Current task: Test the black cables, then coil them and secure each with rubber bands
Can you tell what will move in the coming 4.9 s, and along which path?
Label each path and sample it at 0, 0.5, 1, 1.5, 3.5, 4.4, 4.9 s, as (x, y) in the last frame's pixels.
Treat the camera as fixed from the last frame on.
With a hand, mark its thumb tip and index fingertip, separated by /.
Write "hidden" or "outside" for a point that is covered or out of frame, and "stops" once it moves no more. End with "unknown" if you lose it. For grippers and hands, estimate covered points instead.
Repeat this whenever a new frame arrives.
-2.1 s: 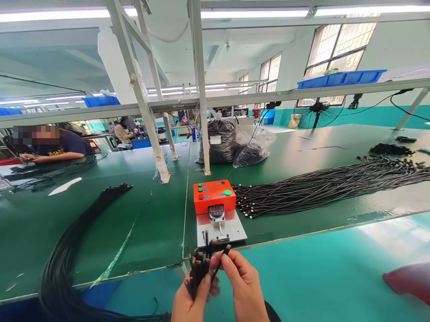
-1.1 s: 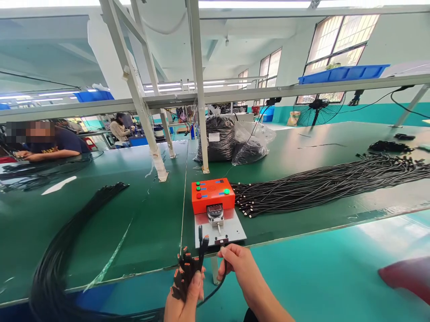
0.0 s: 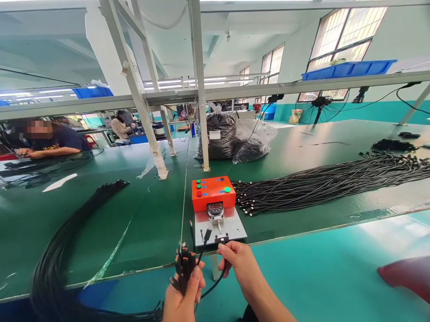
bundle of black cables: (185, 270) (184, 270) (179, 275) (180, 274) (194, 279) (178, 273) hidden
black cable: (202, 251) (203, 252) (219, 275) (224, 277) hidden hidden hidden
left hand: (200, 264)/(203, 264) (200, 265)/(201, 264) (198, 266)/(201, 266) (198, 267)/(198, 269) (203, 273)/(202, 267) (195, 266)/(198, 264) unknown
right hand: (218, 241)/(220, 254) (218, 245)/(220, 258) (224, 249)/(216, 259) (223, 245)/(220, 254) (218, 238)/(224, 250) (223, 257)/(216, 266) (220, 241)/(218, 253)

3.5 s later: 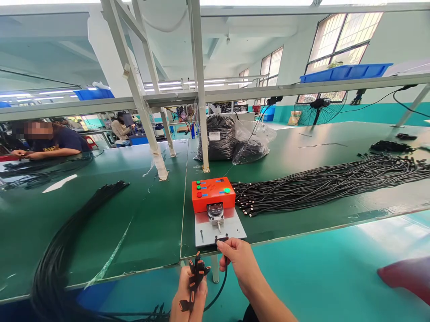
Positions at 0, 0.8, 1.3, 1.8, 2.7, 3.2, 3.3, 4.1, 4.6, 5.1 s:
bundle of black cables: (195, 279) (178, 273) hidden hidden (187, 269) (190, 268) (189, 270) (188, 271) (193, 272) (188, 273)
left hand: (204, 273)/(202, 267) (195, 265)/(199, 265) unknown
right hand: (218, 239)/(224, 251) (224, 257)/(216, 266) (221, 241)/(218, 253) (219, 263)/(216, 272) (222, 245)/(218, 255) (221, 245)/(217, 255) (218, 263)/(216, 270) (222, 248)/(217, 255) (221, 242)/(217, 250) (222, 273)/(217, 280)

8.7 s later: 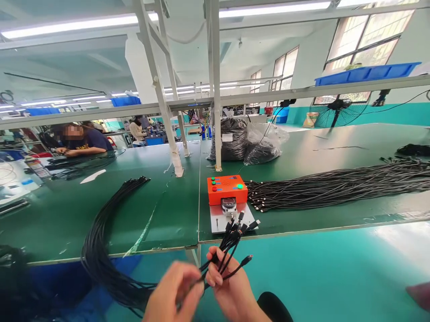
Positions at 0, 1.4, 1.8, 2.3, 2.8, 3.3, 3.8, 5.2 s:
bundle of black cables: (224, 254) (222, 258) (205, 248) (206, 251) (205, 249) stops
black cable: hidden (238, 238) (239, 258) (238, 260) (236, 263) (240, 264) stops
right hand: (218, 249)/(213, 252) (242, 237)/(236, 239) (241, 235)/(234, 242) (236, 228)/(230, 236) (232, 240)/(229, 247) (238, 233)/(234, 244) stops

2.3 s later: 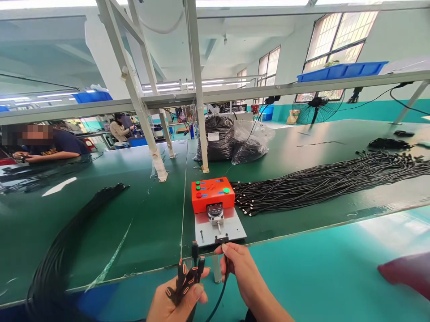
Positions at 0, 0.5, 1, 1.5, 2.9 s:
right hand: (222, 242)/(217, 252) (218, 258)/(215, 266) (225, 250)/(221, 262) (224, 247)/(220, 256) (225, 250)/(218, 259)

